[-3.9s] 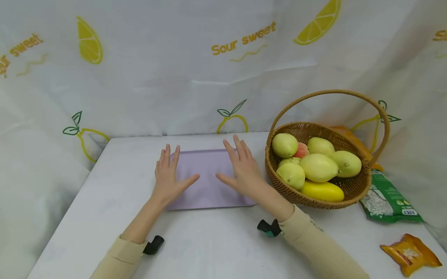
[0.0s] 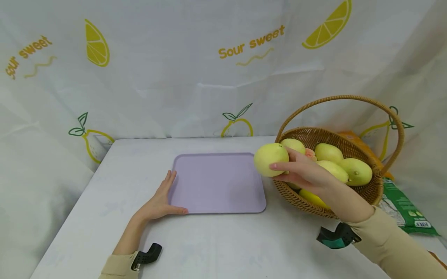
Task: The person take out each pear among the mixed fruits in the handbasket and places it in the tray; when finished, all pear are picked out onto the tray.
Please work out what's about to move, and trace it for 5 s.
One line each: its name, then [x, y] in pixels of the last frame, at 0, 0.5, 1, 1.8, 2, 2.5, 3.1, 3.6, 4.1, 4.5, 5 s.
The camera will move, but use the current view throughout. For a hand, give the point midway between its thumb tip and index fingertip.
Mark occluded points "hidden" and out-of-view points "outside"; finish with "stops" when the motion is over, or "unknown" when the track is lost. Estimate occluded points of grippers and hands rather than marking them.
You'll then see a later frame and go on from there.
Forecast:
pale yellow pear: [271, 160] [248, 166] [229, 174] [209, 169] [204, 166] [194, 160] [186, 158] stops
right hand: [275, 159] [251, 165] [232, 172] [213, 167] [208, 164] [198, 158] [190, 156] [191, 156] [195, 157] [200, 160] [208, 171]

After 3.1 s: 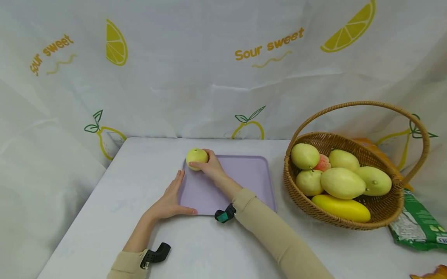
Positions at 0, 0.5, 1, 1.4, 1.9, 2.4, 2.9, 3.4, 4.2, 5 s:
right hand: [201, 157] [202, 156] [206, 158] [211, 161] [219, 173] [233, 184] [251, 195] [265, 199] [318, 180] [336, 182]

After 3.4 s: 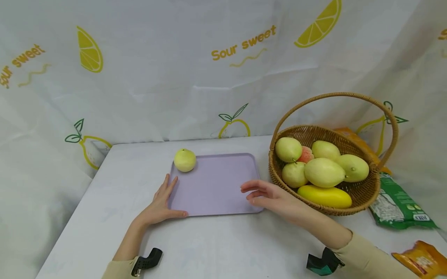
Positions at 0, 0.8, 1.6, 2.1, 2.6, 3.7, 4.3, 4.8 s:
pale yellow pear: [324, 173] [324, 173] [322, 173] [320, 171] [312, 170] [268, 170] [245, 174] [234, 174]
right hand: [251, 195] [299, 172] [317, 173] [319, 172] [310, 170] [268, 168] [245, 172] [234, 172]

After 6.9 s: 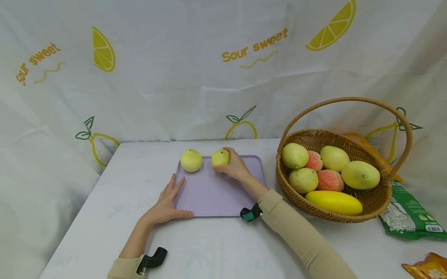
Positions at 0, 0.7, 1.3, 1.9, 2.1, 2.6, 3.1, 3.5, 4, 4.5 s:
right hand: [224, 158] [226, 160] [236, 164] [245, 171] [253, 173] [288, 166] [301, 153] [300, 157] [297, 157] [301, 156]

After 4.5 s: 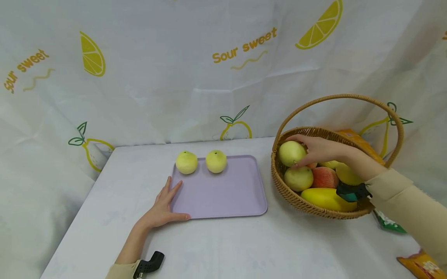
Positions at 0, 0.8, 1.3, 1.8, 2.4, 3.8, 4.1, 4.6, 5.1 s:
pale yellow pear: [292, 153] [297, 157] [289, 159] [264, 159] [237, 172] [243, 164] [242, 162] stops
right hand: [295, 155] [301, 156] [292, 156] [269, 158] [241, 169] [249, 163] [248, 160] stops

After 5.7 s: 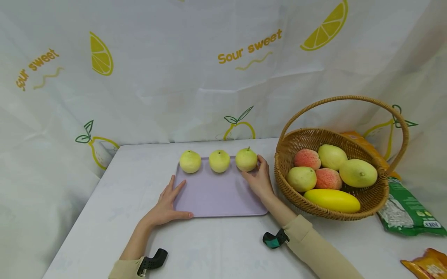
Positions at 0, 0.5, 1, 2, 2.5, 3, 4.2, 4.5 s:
pale yellow pear: [358, 173] [358, 173] [358, 173] [358, 173] [358, 173] [358, 173] [351, 171] [344, 171]
right hand: [256, 164] [259, 172] [259, 183] [274, 200] [311, 184] [336, 171] [351, 175] [341, 172]

